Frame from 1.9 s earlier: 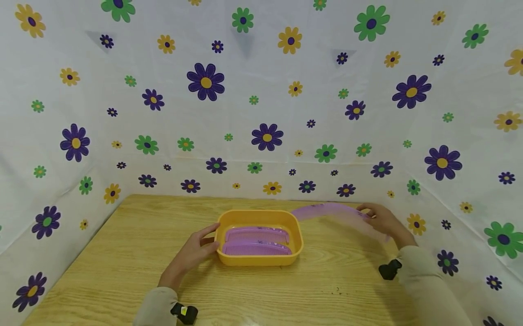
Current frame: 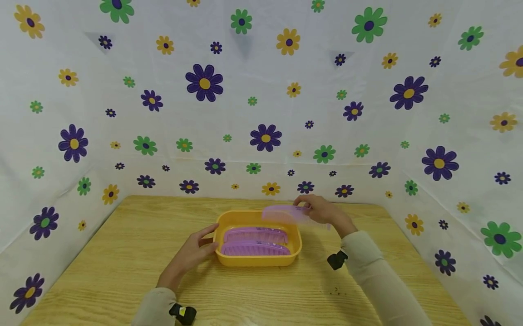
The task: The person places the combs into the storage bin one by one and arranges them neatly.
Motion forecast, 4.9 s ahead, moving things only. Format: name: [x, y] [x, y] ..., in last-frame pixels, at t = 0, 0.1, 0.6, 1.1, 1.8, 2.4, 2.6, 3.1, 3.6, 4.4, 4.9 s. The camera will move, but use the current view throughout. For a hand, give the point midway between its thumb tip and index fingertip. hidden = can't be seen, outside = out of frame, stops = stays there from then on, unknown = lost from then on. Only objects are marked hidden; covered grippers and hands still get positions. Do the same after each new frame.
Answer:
purple plastic comb: [293, 216] [290, 216] [273, 219] [264, 222] [258, 226] [257, 228] [256, 229] [256, 230] stops
right hand: [300, 208] [297, 209] [281, 211] [268, 214] [263, 217] [263, 220] [265, 220] [265, 222] [264, 223] [266, 218] [292, 202]

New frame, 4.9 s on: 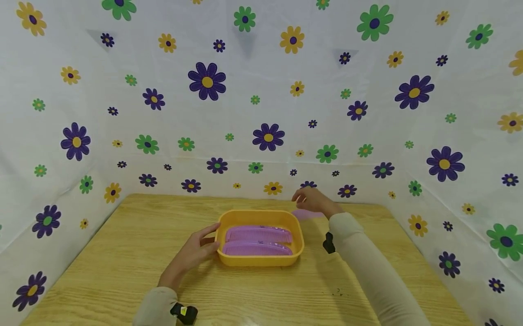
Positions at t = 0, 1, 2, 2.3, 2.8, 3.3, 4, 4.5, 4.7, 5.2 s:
purple plastic comb: [312, 213] [315, 211] [321, 218] [323, 220] [326, 223] [327, 226] [329, 229] [330, 226] [330, 225] [329, 221]
right hand: [294, 202] [304, 209] [312, 214] [316, 218] [319, 220] [323, 219] [321, 218] [321, 214] [321, 213] [320, 209]

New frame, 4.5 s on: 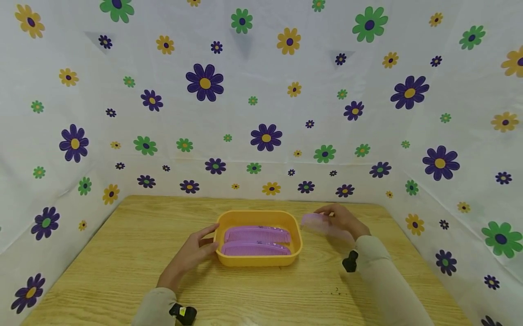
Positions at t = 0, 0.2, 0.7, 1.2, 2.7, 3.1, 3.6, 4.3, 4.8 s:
purple plastic comb: [328, 225] [328, 225] [327, 220] [324, 216] [292, 218] [283, 219] [274, 221] [266, 224] [262, 228]
right hand: [319, 214] [319, 213] [318, 208] [316, 205] [287, 208] [279, 209] [267, 210] [259, 213] [254, 217]

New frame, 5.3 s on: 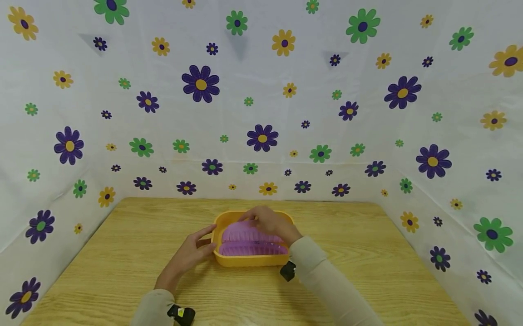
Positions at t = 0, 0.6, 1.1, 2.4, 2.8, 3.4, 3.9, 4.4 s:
purple plastic comb: [256, 232] [253, 238] [252, 241] [252, 246] stops
right hand: [250, 220] [246, 226] [243, 229] [244, 234] [244, 235] [243, 237] [244, 237] [247, 233]

